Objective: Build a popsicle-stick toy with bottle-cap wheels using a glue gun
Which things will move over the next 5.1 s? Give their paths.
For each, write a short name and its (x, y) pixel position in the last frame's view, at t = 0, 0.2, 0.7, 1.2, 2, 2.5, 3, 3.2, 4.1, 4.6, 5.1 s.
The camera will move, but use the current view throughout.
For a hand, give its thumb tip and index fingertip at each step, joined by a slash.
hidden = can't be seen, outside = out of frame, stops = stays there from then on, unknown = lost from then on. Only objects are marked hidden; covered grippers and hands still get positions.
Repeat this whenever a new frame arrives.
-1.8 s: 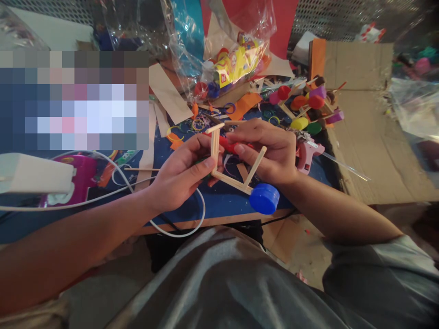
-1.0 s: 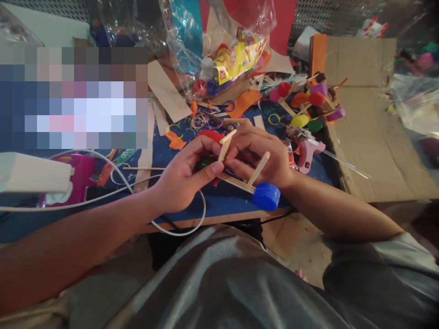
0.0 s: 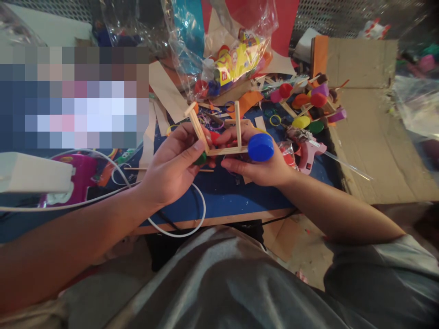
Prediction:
wooden stick toy with blue and green cap wheels: (230, 149) (232, 151) (231, 153) (239, 156) (256, 138) (244, 149) (237, 143) stops
left hand: (209, 138)/(206, 136) (214, 143)/(210, 138) (214, 141)/(209, 137) (219, 150)/(217, 146) (217, 142)/(210, 138) (229, 158)/(228, 164) (222, 153)/(221, 158) (225, 156)/(224, 155) (234, 197)/(224, 157) (234, 191)/(224, 154) (230, 193)/(225, 157)
right hand: (219, 171)/(217, 145) (220, 172)/(223, 153) (221, 176)/(222, 150) (223, 173)/(226, 146) (238, 143)/(247, 128) (228, 167)/(235, 150) (225, 181)/(223, 183) (223, 178)/(225, 179) (223, 175)/(224, 173) (222, 172)/(223, 170) (226, 179)/(224, 175)

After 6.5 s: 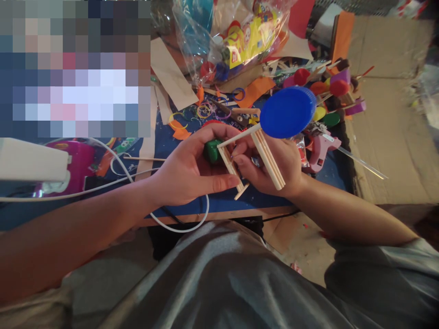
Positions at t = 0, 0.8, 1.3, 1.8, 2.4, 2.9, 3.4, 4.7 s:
wooden stick toy with blue and green cap wheels: (255, 134) (248, 126) (254, 136) (251, 130) (256, 133) (258, 135) (255, 131) (244, 158)
left hand: (244, 193)/(240, 144) (240, 185)/(238, 140) (239, 204)/(247, 150) (243, 197)/(249, 141) (240, 194)/(248, 140) (242, 192)/(248, 137) (244, 194)/(247, 137) (239, 183)/(235, 129)
right hand: (231, 160)/(235, 160) (231, 170)/(226, 160) (232, 161)/(233, 164) unknown

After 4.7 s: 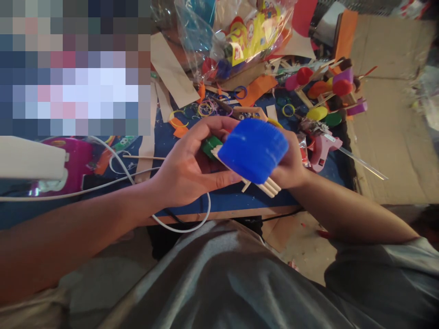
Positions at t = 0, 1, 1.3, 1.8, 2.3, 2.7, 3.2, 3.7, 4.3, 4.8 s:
wooden stick toy with blue and green cap wheels: (247, 157) (246, 114) (254, 106) (215, 119) (206, 124) (243, 156) (267, 183) (268, 189) (268, 192) (268, 184)
left hand: (242, 182)/(237, 128) (242, 151)/(223, 140) (241, 144)/(226, 145) (234, 143)/(218, 145) (229, 129)/(207, 136) (241, 165)/(223, 160) (234, 168)/(229, 171) (235, 174)/(229, 176) (234, 171)/(225, 176) (229, 166)/(226, 172)
right hand: (239, 170)/(238, 159) (240, 159)/(246, 139) (229, 164)/(245, 146) (214, 174)/(226, 147) (230, 140)/(237, 122) (236, 159)/(229, 141) (232, 172)/(234, 163) (236, 175)/(231, 167) (231, 178)/(229, 177) (233, 174)/(232, 163)

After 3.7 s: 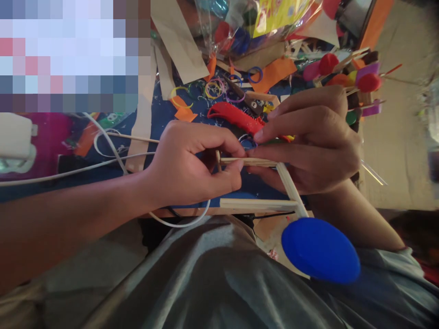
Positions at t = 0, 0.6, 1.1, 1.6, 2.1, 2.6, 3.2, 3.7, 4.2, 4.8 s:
wooden stick toy with blue and green cap wheels: (288, 190) (289, 194) (292, 185) (286, 190) (285, 189) (300, 169) (300, 170) (287, 188) (280, 193) (279, 192)
left hand: (249, 169)/(242, 171) (248, 165)/(238, 171) (244, 159)/(240, 167) (236, 164)/(234, 169) (256, 173)/(234, 170) (251, 161)/(237, 162) (248, 154)/(241, 158) (245, 164)/(227, 176) (247, 165)/(226, 178) (250, 162)/(241, 172)
right hand: (248, 170)/(244, 161) (242, 173)/(241, 172) (248, 170)/(247, 156) (243, 172)/(248, 164) (245, 165)/(249, 164) (250, 153)/(246, 136) (257, 160)/(255, 147) (258, 158)/(260, 161) (251, 165)/(261, 175) (264, 156)/(275, 162)

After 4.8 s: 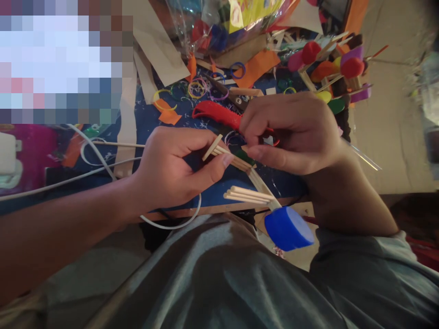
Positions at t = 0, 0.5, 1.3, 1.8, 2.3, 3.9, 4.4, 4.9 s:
wooden stick toy with blue and green cap wheels: (261, 187) (267, 184) (260, 172) (260, 173) (258, 176) (270, 128) (266, 152) (242, 91)
left hand: (231, 160)/(223, 171) (231, 155)/(207, 174) (232, 133)/(205, 159) (228, 136)/(204, 163) (230, 142)/(207, 165) (220, 128)/(229, 120) (238, 156)/(230, 120) (218, 132)/(219, 105)
right hand: (244, 153)/(256, 158) (232, 162)/(243, 167) (231, 169)/(226, 159) (223, 168)/(229, 167) (217, 170)/(222, 166) (229, 146)/(220, 134) unknown

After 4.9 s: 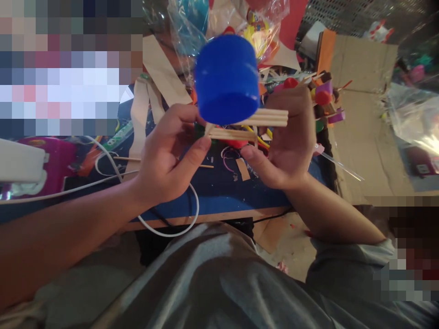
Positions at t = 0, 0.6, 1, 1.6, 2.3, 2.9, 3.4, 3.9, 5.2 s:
wooden stick toy with blue and green cap wheels: (233, 119) (247, 138) (250, 139) (247, 131) (246, 132) (236, 127) (235, 128) (234, 129) (227, 97)
left hand: (215, 149)/(216, 129) (227, 159)/(228, 146) (226, 163)/(227, 148) (227, 158)/(226, 145) (227, 157)/(227, 144) (225, 152)/(219, 139) (225, 152)/(217, 137) (225, 148)/(218, 136) (225, 160)/(218, 134)
right hand: (237, 155)/(244, 122) (219, 154)/(226, 147) (219, 154)/(228, 153) (222, 158)/(227, 143) (226, 149)/(223, 144) (226, 154)/(224, 149) (234, 150)/(229, 138) (226, 152)/(226, 142) (238, 137)/(227, 133)

